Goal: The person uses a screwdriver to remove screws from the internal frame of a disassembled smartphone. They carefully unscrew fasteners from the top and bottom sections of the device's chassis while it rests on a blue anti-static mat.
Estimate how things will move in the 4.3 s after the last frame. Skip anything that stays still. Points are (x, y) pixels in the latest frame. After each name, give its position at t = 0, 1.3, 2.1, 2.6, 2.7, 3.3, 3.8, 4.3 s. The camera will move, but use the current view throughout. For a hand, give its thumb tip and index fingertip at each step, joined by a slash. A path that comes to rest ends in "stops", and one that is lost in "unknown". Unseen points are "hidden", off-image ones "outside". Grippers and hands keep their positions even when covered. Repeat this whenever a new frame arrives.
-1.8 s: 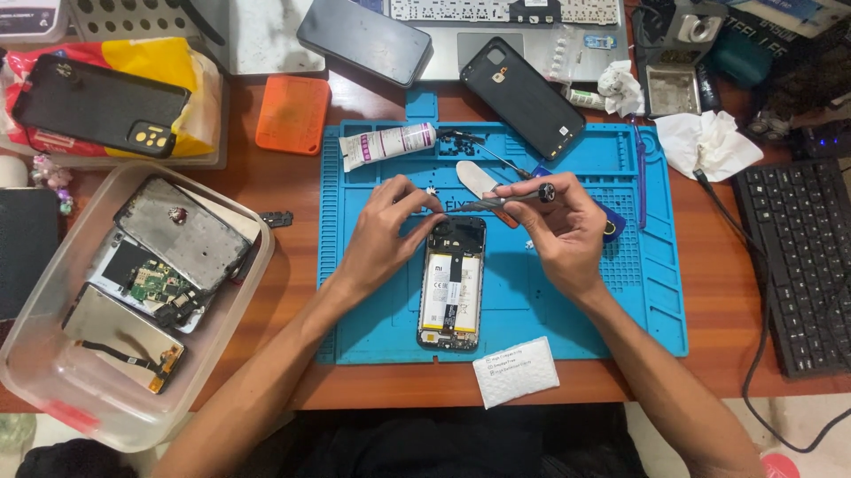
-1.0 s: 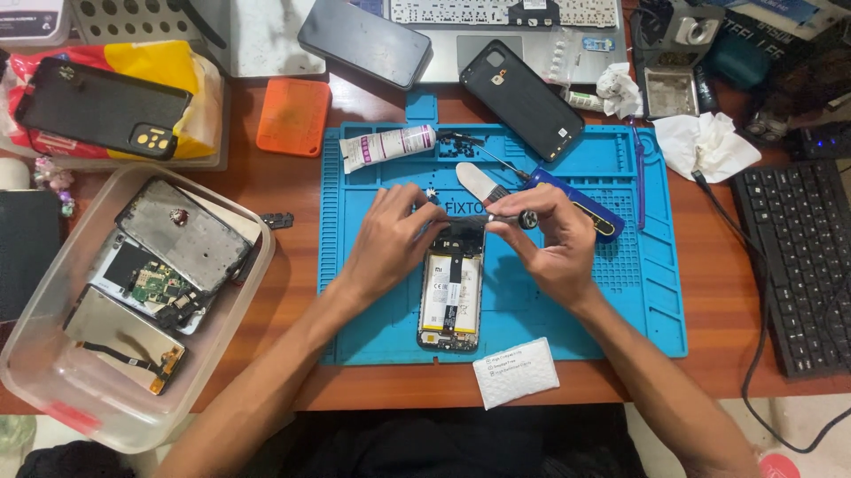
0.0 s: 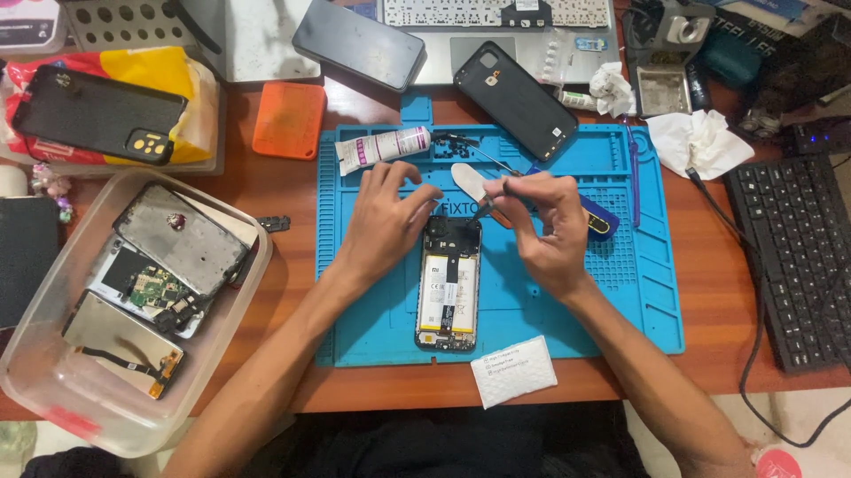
grey precision screwdriver: (495, 200) (514, 200) (508, 206) (512, 203) (510, 203) (504, 191) (465, 199) (473, 197)
left hand: (432, 201)/(434, 199) (433, 209)/(422, 198) (441, 212)/(430, 202) (433, 204)/(422, 195) (433, 205)/(424, 196) (424, 195)/(424, 184) (387, 171)/(398, 177) (401, 218)/(431, 232)
right hand: (500, 198)/(513, 186) (515, 199)/(530, 190) (505, 204)/(522, 199) (512, 199)/(531, 197) (511, 200)/(529, 198) (501, 192)/(549, 164) (469, 205)/(477, 185) (455, 201)/(477, 183)

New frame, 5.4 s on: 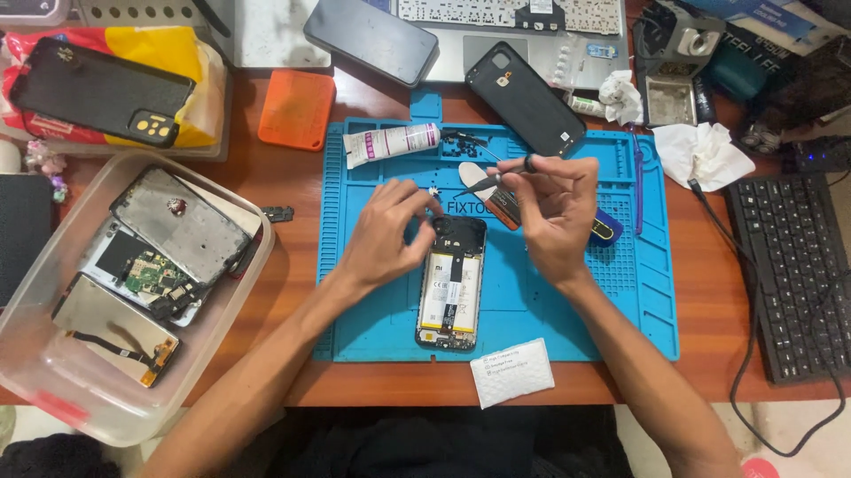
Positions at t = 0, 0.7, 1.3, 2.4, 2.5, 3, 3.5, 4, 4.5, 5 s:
grey precision screwdriver: (497, 179) (498, 188) (497, 193) (497, 208) (495, 207) (470, 229) (470, 227) (475, 222) (505, 189) (494, 186)
left hand: (428, 220)/(441, 215) (442, 217)/(441, 210) (441, 216)/(444, 214) (437, 228)/(446, 210) (431, 223)/(441, 199) (434, 243)/(440, 206) (419, 216)/(424, 192) (400, 194)/(414, 224) (410, 218)/(435, 220) (401, 217)/(423, 220)
right hand: (508, 176)/(535, 157) (511, 186)/(548, 166) (506, 192)/(543, 170) (489, 211)/(514, 197) (489, 216)/(516, 199) (467, 237)/(482, 224) (470, 231)/(480, 218) (470, 234)/(485, 222) (496, 196)/(513, 162) (492, 188)/(499, 175)

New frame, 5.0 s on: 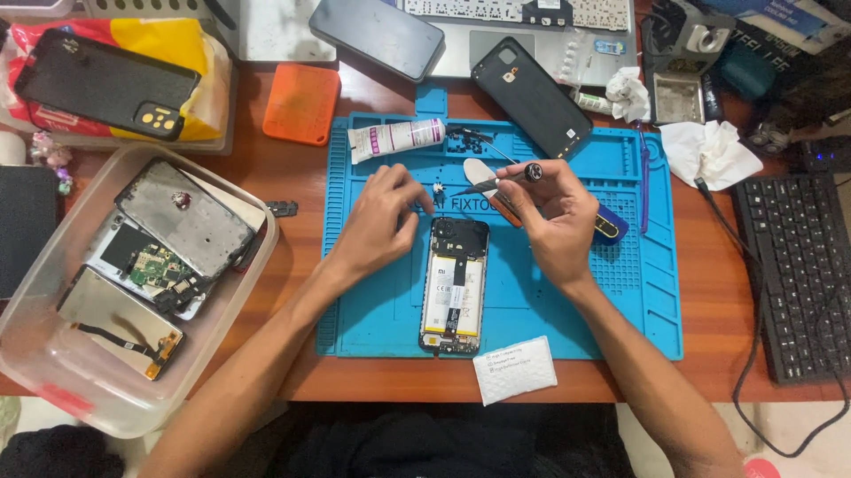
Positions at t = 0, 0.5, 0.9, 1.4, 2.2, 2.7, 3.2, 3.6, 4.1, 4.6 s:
grey precision screwdriver: (500, 182) (550, 175) (507, 196) (504, 189) (469, 199) (483, 197) (493, 189) (492, 191) (489, 205) (486, 202)
small blue magnetic screw holder: (437, 189) (438, 189) (451, 197) (458, 202) (442, 195) (439, 194) (442, 192) (451, 191) stops
left hand: (405, 214)/(428, 216) (437, 196)/(437, 183) (450, 205)/(458, 188) (462, 212)/(469, 198) (442, 192)/(433, 199) (442, 188)/(432, 197) (440, 195)/(431, 193) (450, 195)/(446, 189) (451, 198)/(456, 198) (452, 203)/(453, 202)
right hand: (498, 185)/(505, 171) (545, 171)/(549, 159) (467, 204)/(471, 195) (458, 203)/(463, 201) (471, 197)/(459, 196) (472, 192)/(463, 186) (469, 189)/(465, 187) (466, 194)/(464, 179) (461, 202)/(461, 196) (467, 197)/(465, 199)

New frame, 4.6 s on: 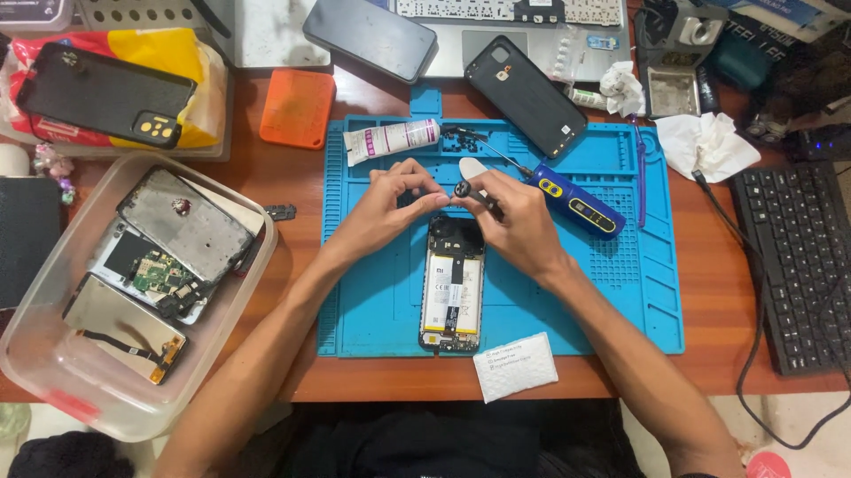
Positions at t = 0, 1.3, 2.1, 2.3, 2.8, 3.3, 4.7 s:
grey precision screwdriver: (481, 199) (498, 191) (491, 190) (492, 197) (487, 208) (490, 189) (512, 214)
small blue magnetic screw holder: (448, 195) (452, 193) (440, 183) (446, 189) (451, 193) (434, 193) (390, 162)
left hand: (447, 201)/(448, 200) (444, 198)/(453, 189) (438, 187)/(439, 183) (439, 187)/(446, 197) (447, 190)/(451, 203) (439, 203)/(431, 194) (439, 225)/(446, 206)
right hand: (462, 195)/(460, 197) (465, 197)/(464, 188) (479, 189)/(475, 187) (459, 196)/(463, 184) (459, 199)/(458, 196) (483, 189)/(478, 188) (497, 226)/(492, 216)

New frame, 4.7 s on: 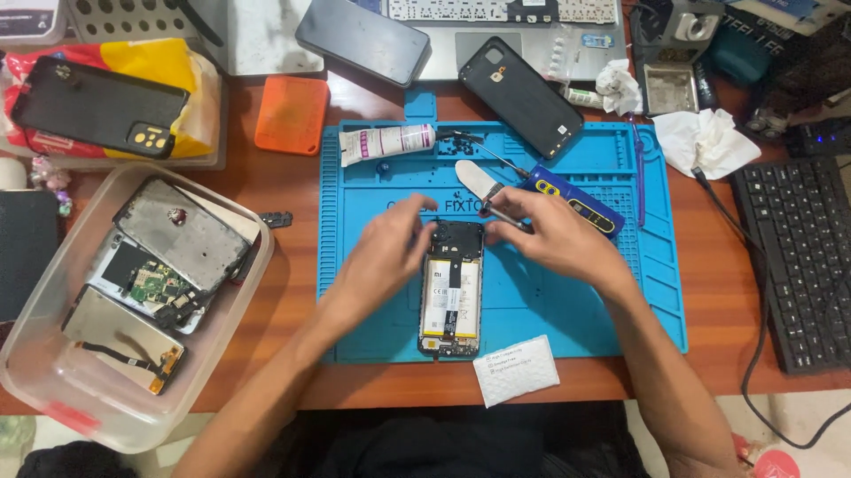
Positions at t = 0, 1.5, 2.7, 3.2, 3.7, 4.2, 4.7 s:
grey precision screwdriver: (507, 218) (521, 169) (498, 188) (497, 192) (490, 196) (452, 184) (383, 184)
opened smartphone with exposed battery: (452, 289) (411, 260) (412, 261) (411, 260) (410, 260) (403, 258) (396, 259)
left hand: (434, 231)/(441, 212) (412, 196)/(427, 178) (430, 211)/(431, 208) (425, 211)/(425, 204) (424, 208)/(424, 205) (401, 219)/(383, 182) (404, 249)/(369, 197)
right hand: (492, 230)/(487, 220) (509, 171)/(517, 156) (504, 181)/(521, 176) (496, 188)/(514, 183) (487, 194)/(506, 190) (460, 181)/(488, 147) (389, 193)/(388, 168)

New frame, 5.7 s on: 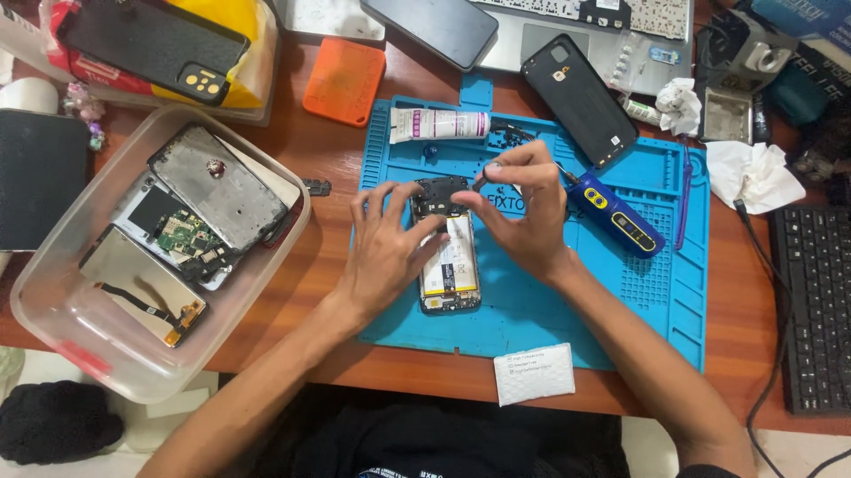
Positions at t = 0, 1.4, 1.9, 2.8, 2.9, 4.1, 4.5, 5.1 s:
grey precision screwdriver: (479, 181) (476, 180) (551, 141) (448, 185) (407, 186) (413, 214) (490, 272) (485, 313)
small black speaker cover: (314, 187) (314, 187) (314, 187) (314, 187) (314, 187) (383, 188) (455, 254) (446, 303)
left hand: (442, 235)/(439, 226) (441, 224)/(422, 211) (441, 214)/(424, 205) (322, 219)/(323, 169) (312, 225)/(305, 166) (340, 193)/(338, 177) (442, 255)/(449, 239) (407, 325)/(427, 311)
right hand: (463, 190)/(495, 168) (468, 191)/(486, 179) (553, 122)/(573, 94) (433, 195)/(420, 168) (393, 196)/(383, 176) (418, 202)/(417, 203) (501, 252)/(480, 262) (499, 308)/(472, 307)

